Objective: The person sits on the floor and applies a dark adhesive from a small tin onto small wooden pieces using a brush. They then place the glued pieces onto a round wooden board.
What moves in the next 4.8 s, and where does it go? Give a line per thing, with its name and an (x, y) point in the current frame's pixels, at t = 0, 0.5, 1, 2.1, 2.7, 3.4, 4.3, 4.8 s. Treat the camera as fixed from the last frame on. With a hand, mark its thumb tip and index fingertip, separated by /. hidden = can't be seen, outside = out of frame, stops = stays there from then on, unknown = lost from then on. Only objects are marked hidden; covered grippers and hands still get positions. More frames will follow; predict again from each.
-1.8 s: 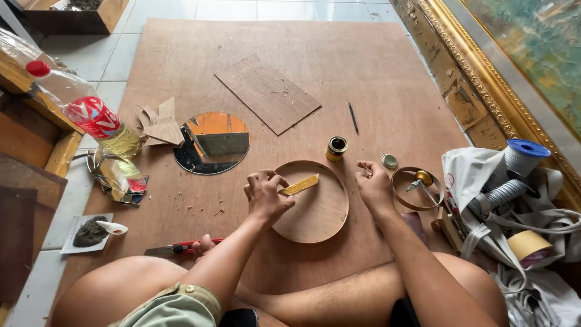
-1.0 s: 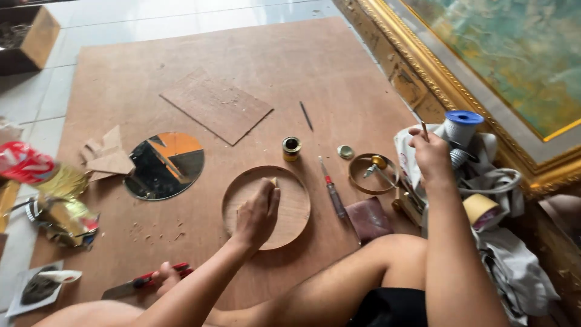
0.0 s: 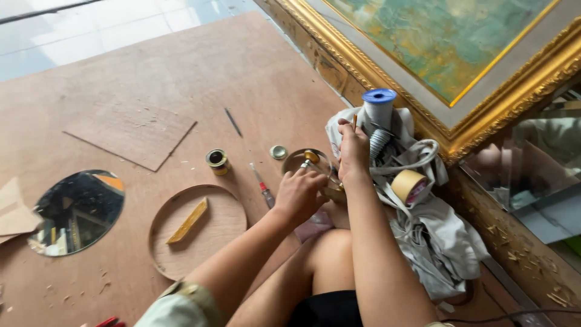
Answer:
pale angled wooden piece: hidden (152, 216) (92, 207) (21, 258) (139, 231) (140, 235) (130, 235) (131, 235)
small open adhesive tin: (218, 163) (218, 163) (213, 160) (185, 248) stops
thin glue applicator stick: (355, 123) (194, 183) hidden hidden (189, 228) (202, 233) (210, 232) (199, 233)
left hand: (326, 201)/(324, 188) (139, 240)/(130, 227) (96, 210)/(89, 218) (15, 279)/outside (141, 244)/(132, 237) (139, 247)/(129, 238) (130, 248)/(123, 239) (130, 249)/(123, 240)
right hand: (339, 128)/(338, 123) (156, 198)/(179, 186) (201, 173)/(223, 147) (197, 221)/(207, 210) (195, 224)/(193, 217) (205, 228)/(202, 222) (214, 226)/(216, 226) (206, 230)/(203, 225)

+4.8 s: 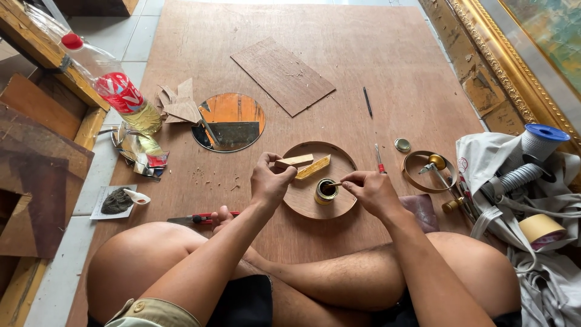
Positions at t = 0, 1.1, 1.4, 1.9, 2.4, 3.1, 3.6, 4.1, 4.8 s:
pale angled wooden piece: (295, 161) (296, 162) (296, 163) (297, 163) (302, 164) (304, 166) (303, 168) (308, 166) (332, 180)
small open adhesive tin: (326, 191) (326, 191) (330, 185) (333, 179) (333, 187) stops
thin glue applicator stick: (337, 184) (335, 181) (333, 180) (339, 174) (338, 181) (350, 168) (357, 161) stops
left hand: (293, 171)/(285, 162) (293, 172)/(287, 163) (294, 174)/(287, 164) (295, 174)/(288, 164) (300, 176)/(293, 165) (300, 178)/(294, 166) (302, 182)/(295, 170) (305, 186)/(299, 175) (327, 199)/(322, 186)
right hand: (345, 185)/(341, 180) (340, 174)/(343, 177) (335, 175)/(339, 177) (346, 168)/(347, 169) (342, 175)/(342, 175) (365, 162)/(362, 163) (373, 157)/(369, 159) stops

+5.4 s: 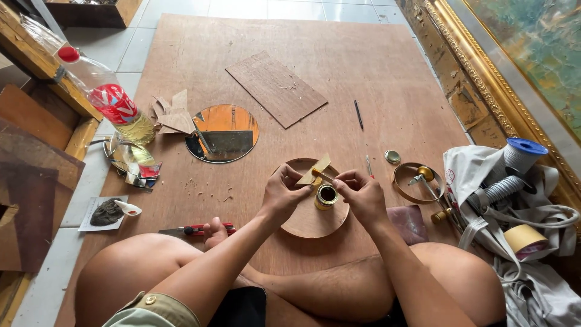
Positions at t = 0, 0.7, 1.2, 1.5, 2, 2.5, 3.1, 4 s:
thin glue applicator stick: (325, 176) (333, 170) (331, 171) (313, 180) (322, 172) (314, 178) (328, 171) (336, 164)
right hand: (332, 184)/(335, 179) (342, 178)/(342, 174) (339, 179)/(338, 175) (321, 186)/(319, 181) (330, 179)/(329, 176) (318, 184)/(321, 181) (331, 178)/(333, 173) (340, 173)/(343, 169)

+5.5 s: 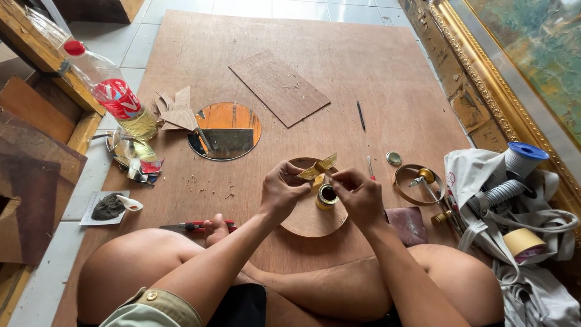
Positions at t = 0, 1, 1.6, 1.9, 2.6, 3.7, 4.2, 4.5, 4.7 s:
pale angled wooden piece: (317, 168) (316, 166) (312, 167) (304, 166) (310, 169) (311, 174) (315, 177) (324, 186) (322, 180)
thin glue applicator stick: (326, 174) (341, 162) (336, 168) (335, 189) (330, 194) (352, 172) (352, 172) (347, 171) (334, 177)
left hand: (312, 185)/(309, 172) (310, 183)/(305, 168) (307, 181)/(301, 168) (299, 180)/(291, 170) (304, 182)/(298, 172) (304, 188)/(300, 177) (302, 195)/(301, 186) (316, 203)/(313, 190) (320, 199)/(311, 187)
right hand: (331, 184)/(331, 176) (346, 173)/(346, 168) (340, 178)/(342, 173) (340, 186)/(338, 184) (333, 192)/(331, 189) (363, 164)/(355, 172) (362, 164)/(354, 171) (357, 163)/(348, 169) (347, 171)/(340, 176)

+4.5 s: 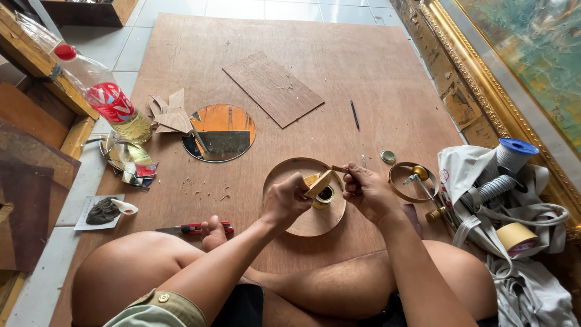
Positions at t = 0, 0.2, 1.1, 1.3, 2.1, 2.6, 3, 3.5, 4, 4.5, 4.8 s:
pale angled wooden piece: (319, 184) (316, 179) (308, 169) stops
thin glue applicator stick: (341, 169) (328, 176) (315, 173) (310, 178) (310, 175) (317, 173) (323, 173) (332, 166) (313, 177) (325, 167) (308, 179)
left hand: (312, 202)/(308, 189) (315, 198)/(306, 187) (308, 185)/(300, 174) (308, 183)/(300, 173) (307, 185)/(301, 174) (306, 184)/(300, 172) (304, 184)/(299, 172) (307, 186)/(303, 173) (306, 183)/(300, 170) stops
right hand: (351, 161)/(343, 168) (341, 170)/(335, 175) (320, 181)/(320, 176) (318, 189)/(317, 181) (318, 184)/(317, 179) (322, 184)/(323, 177) (326, 180)/(327, 174) (335, 173)/(338, 168) (316, 186)/(318, 180) (330, 173)/(332, 169) (312, 189)/(313, 180)

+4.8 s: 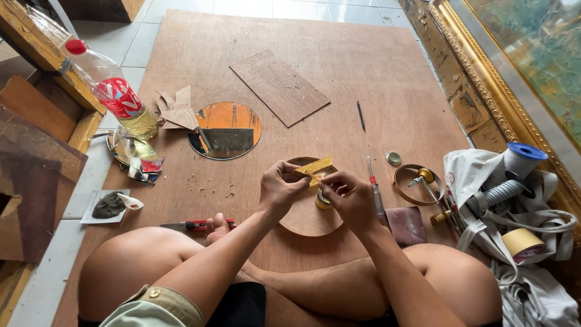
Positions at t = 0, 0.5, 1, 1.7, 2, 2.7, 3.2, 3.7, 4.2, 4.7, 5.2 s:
thin glue applicator stick: (314, 178) (331, 168) (308, 179) (316, 173) (333, 168) (332, 169) (339, 165) (337, 177) (342, 167) (368, 160) (333, 188)
right hand: (317, 187)/(319, 179) (335, 176)/(335, 171) (314, 188)/(314, 181) (319, 183)/(320, 176) (336, 177)/(338, 172) (336, 178)/(339, 174) (342, 174)/(346, 172) (339, 182)/(341, 179) (356, 173)/(355, 167) (368, 167)/(367, 157) (340, 189)/(336, 185)

